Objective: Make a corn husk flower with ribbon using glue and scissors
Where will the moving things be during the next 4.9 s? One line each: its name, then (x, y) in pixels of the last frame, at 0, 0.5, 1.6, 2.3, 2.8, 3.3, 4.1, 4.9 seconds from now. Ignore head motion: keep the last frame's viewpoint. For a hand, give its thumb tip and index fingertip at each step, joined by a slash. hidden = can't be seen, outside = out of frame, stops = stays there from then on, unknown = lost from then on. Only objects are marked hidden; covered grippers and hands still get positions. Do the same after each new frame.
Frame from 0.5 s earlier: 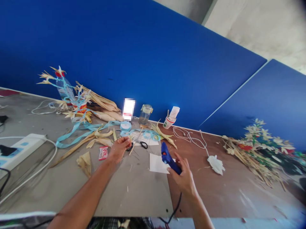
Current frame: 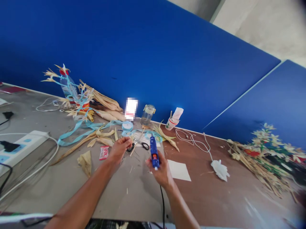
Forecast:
blue hot glue gun: (154, 153) (144, 157) (143, 155) (146, 154) stops
right hand: (147, 161)/(149, 154) (140, 165)/(141, 159) (140, 162)/(141, 161) (141, 160)/(141, 160) (141, 160)/(142, 161) stops

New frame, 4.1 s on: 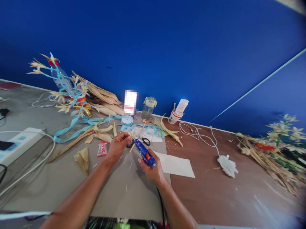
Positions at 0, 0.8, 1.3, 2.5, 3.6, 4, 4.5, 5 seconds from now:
blue hot glue gun: (145, 153) (146, 153) (145, 154) (167, 164) (169, 166) stops
small corn husk flower: (131, 135) (131, 136) (131, 136) (131, 136) (133, 138) (134, 138) (133, 138) (136, 140)
right hand: (140, 159)/(142, 160) (140, 159)/(143, 160) (140, 159)/(143, 160) (169, 170)/(170, 164) (137, 144)/(132, 139) (137, 145)/(132, 139) (136, 146)/(133, 139) (142, 139)/(141, 137)

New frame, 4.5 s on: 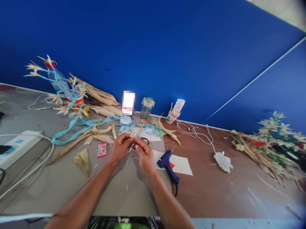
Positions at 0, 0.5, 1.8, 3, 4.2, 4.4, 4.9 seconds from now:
small corn husk flower: (133, 138) (136, 139) (139, 142) stops
left hand: (133, 139)/(132, 139) (136, 141)/(133, 141) (139, 143)/(136, 142) (138, 142)/(135, 141) (139, 144)/(139, 143) stops
right hand: (136, 146)/(132, 138) (142, 139)/(140, 137) (143, 139)/(143, 142) (140, 140)/(140, 142) (142, 142)/(140, 145) stops

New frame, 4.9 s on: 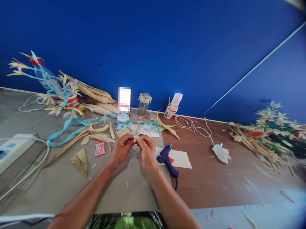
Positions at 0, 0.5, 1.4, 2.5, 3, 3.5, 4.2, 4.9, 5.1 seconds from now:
small corn husk flower: (136, 138) (136, 139) (134, 137) (140, 139) (141, 140) (137, 141) (139, 142) (128, 134) (126, 132)
left hand: (136, 141)/(136, 140) (135, 142)/(134, 143) (137, 141)/(134, 137) (139, 143)/(138, 135) (136, 143)/(138, 141) (139, 144)/(138, 146) (139, 145)/(139, 147) (129, 136)/(128, 136) (127, 134)/(124, 134)
right hand: (138, 140)/(139, 142) (138, 140)/(138, 142) (159, 131)/(161, 137) (144, 136)/(144, 141) (145, 136)/(145, 141) (151, 133)/(146, 140) (144, 137)/(145, 143) (145, 136)/(146, 140) (143, 137)/(144, 140)

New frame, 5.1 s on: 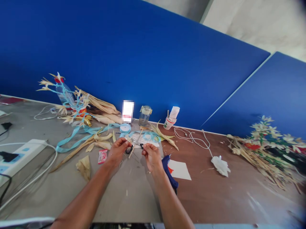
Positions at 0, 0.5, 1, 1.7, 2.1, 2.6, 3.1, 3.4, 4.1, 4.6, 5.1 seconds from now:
black-handled scissors: (136, 145) (136, 145) (136, 145) (136, 145) (136, 145) (136, 145) (136, 145) (136, 145) (136, 145) (136, 145) (131, 149)
left hand: (130, 142)/(127, 142) (127, 141)/(125, 140) (125, 140)/(123, 140) (130, 141)/(128, 141) (131, 143)/(130, 142) (130, 142)/(128, 141) (135, 146)/(134, 144) (134, 146)/(133, 145) (131, 143)/(130, 142) stops
right hand: (144, 144)/(145, 147) (140, 142)/(142, 140) (134, 139)/(133, 139) (135, 138)/(133, 139) (134, 139)/(133, 142) (139, 136)/(136, 141) (136, 139)/(136, 142) (137, 139)/(137, 141) (139, 140)/(141, 139) (134, 144)/(138, 140) (133, 147)/(136, 144)

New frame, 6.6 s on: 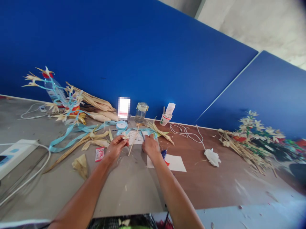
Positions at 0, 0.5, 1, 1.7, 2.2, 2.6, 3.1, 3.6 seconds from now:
small corn husk flower: (125, 137) (125, 136) (126, 135) (129, 136) (131, 140) (131, 142) (132, 144) (133, 146)
thin wooden stick: (134, 141) (135, 133) (138, 133) (135, 127) (138, 128) (139, 129) (139, 132) (140, 132)
left hand: (128, 140)/(126, 139) (128, 140)/(126, 140) (128, 140)/(126, 137) (129, 140)/(128, 140) (131, 141)/(129, 141) (130, 142)/(130, 142) (131, 144)/(132, 144) (131, 144)/(133, 144)
right hand: (145, 142)/(144, 140) (131, 142)/(135, 136) (143, 145)/(140, 142) (136, 139)/(130, 139) (134, 140)/(131, 146) (133, 139)/(134, 149) stops

